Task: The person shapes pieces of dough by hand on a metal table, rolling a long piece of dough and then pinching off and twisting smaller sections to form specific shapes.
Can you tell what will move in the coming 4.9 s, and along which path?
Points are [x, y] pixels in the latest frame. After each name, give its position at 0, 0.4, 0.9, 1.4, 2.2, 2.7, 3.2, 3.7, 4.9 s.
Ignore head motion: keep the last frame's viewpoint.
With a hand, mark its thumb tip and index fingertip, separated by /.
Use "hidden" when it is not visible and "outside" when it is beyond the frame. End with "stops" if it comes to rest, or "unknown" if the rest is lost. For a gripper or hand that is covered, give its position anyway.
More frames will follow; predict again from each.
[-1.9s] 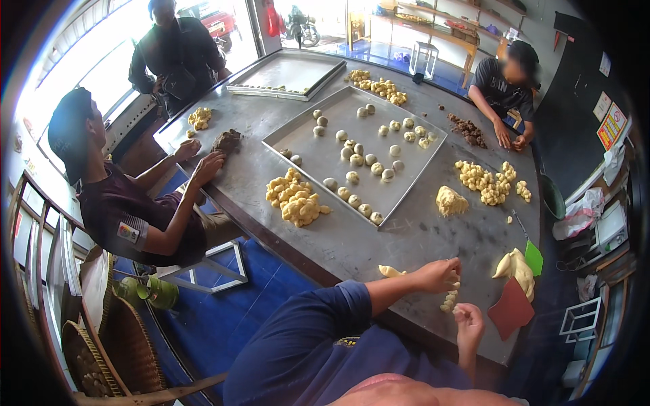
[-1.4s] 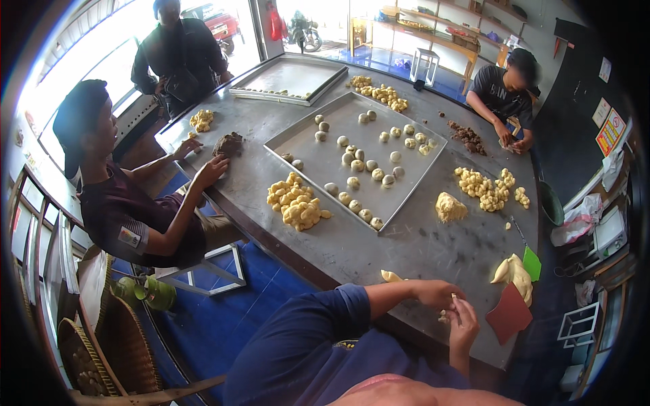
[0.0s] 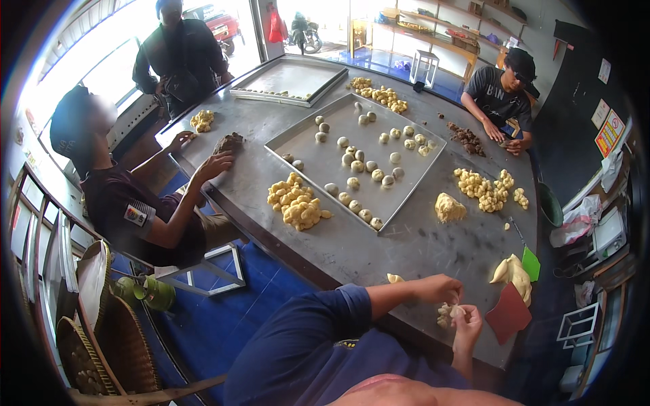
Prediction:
rolled strip of yellow dough: [455, 302] [451, 286] [456, 299] [444, 279] [455, 291] [446, 282] [455, 293] [453, 277] [454, 274]
left hand: [453, 302]/[457, 297] [446, 297]/[455, 286] [454, 304]/[459, 299] [444, 285]/[447, 274] [451, 287]/[454, 279] [446, 291]/[451, 278] [458, 297]/[464, 290] [453, 282]/[455, 273] [455, 283]/[456, 273]
right hand: [456, 311]/[458, 308] [438, 333]/[444, 322] [455, 308]/[460, 302] [463, 298]/[469, 288] [460, 299]/[460, 297] [454, 303]/[460, 295] [459, 299]/[462, 293] [463, 303]/[468, 297] [466, 309]/[466, 309]

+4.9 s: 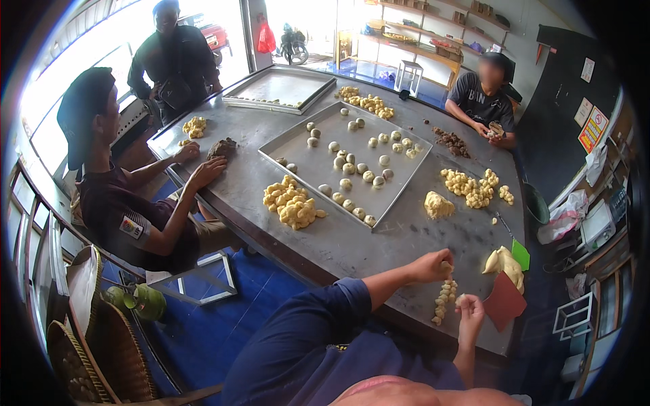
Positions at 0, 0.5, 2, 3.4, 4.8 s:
rolled strip of yellow dough: [446, 266] [449, 285] [445, 290] [447, 277] [435, 271]
left hand: [448, 275]/[448, 265] [448, 293]/[453, 287] [449, 292]/[453, 289] [447, 286]/[448, 279] [437, 275]/[438, 266]
right hand: [461, 299]/[461, 299] [451, 296]/[456, 288] [445, 297]/[450, 295] [456, 307]/[456, 305] [461, 289]/[462, 282]

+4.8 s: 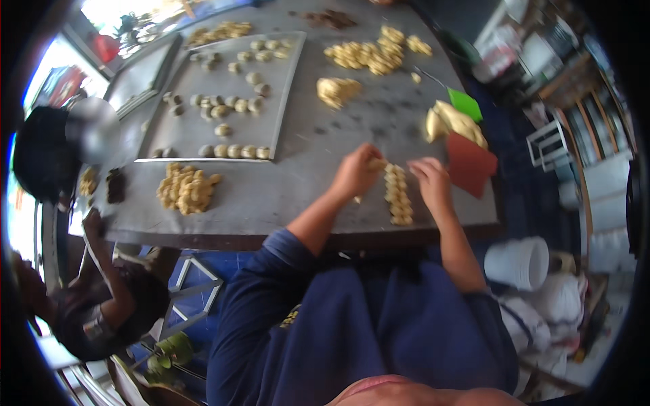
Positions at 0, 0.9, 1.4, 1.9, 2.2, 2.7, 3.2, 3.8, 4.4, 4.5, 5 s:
rolled strip of yellow dough: [376, 164] [377, 164] [390, 172] [376, 166] [386, 173] [400, 176] [385, 160] [402, 177] [392, 169] [392, 169] [402, 180]
left hand: [380, 167]/[377, 157] [390, 167]/[387, 163] [390, 177]/[391, 167] [390, 170]/[387, 164] [393, 179]/[390, 167] [403, 185]/[408, 171] [388, 164]/[386, 157] [402, 185]/[410, 168] [394, 172]/[392, 165] [395, 176]/[392, 167] [404, 192]/[411, 179]
right hand: [416, 171]/[414, 163] [417, 184]/[412, 180] [408, 186]/[410, 172] [419, 186]/[416, 181] [417, 192]/[416, 185] [404, 190]/[406, 181] [426, 187]/[423, 182] [409, 193]/[410, 178] [427, 194]/[427, 193] [426, 198]/[427, 193] [408, 196]/[408, 184]

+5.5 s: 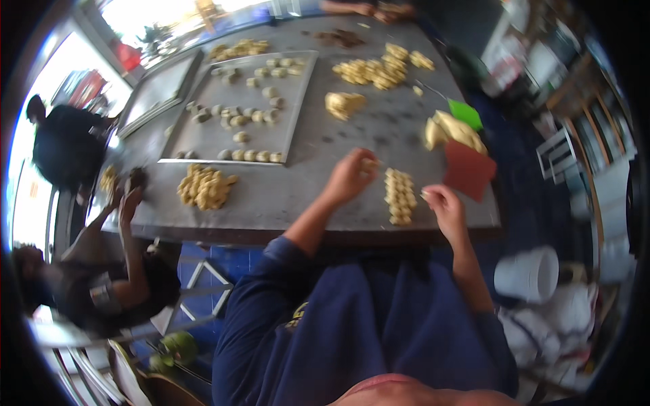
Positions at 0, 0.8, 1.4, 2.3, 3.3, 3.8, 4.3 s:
rolled strip of yellow dough: [368, 165] [388, 229] [364, 207] [388, 219] hidden hidden hidden
small yellow dough scrap: [347, 188] [347, 188] [347, 188] [347, 188] [346, 189] [380, 205] [415, 181]
left hand: [373, 171]/[370, 161] [388, 229]/[393, 199] [366, 209]/[368, 199] [383, 228]/[390, 200] [340, 198]/[338, 189] [380, 211]/[375, 190] [337, 208]/[336, 195]
right hand: [427, 195]/[425, 191] [398, 236]/[396, 220] [417, 208]/[412, 203] [391, 233]/[390, 220] [419, 184]/[411, 171] [385, 219]/[384, 203] [418, 184]/[419, 180]

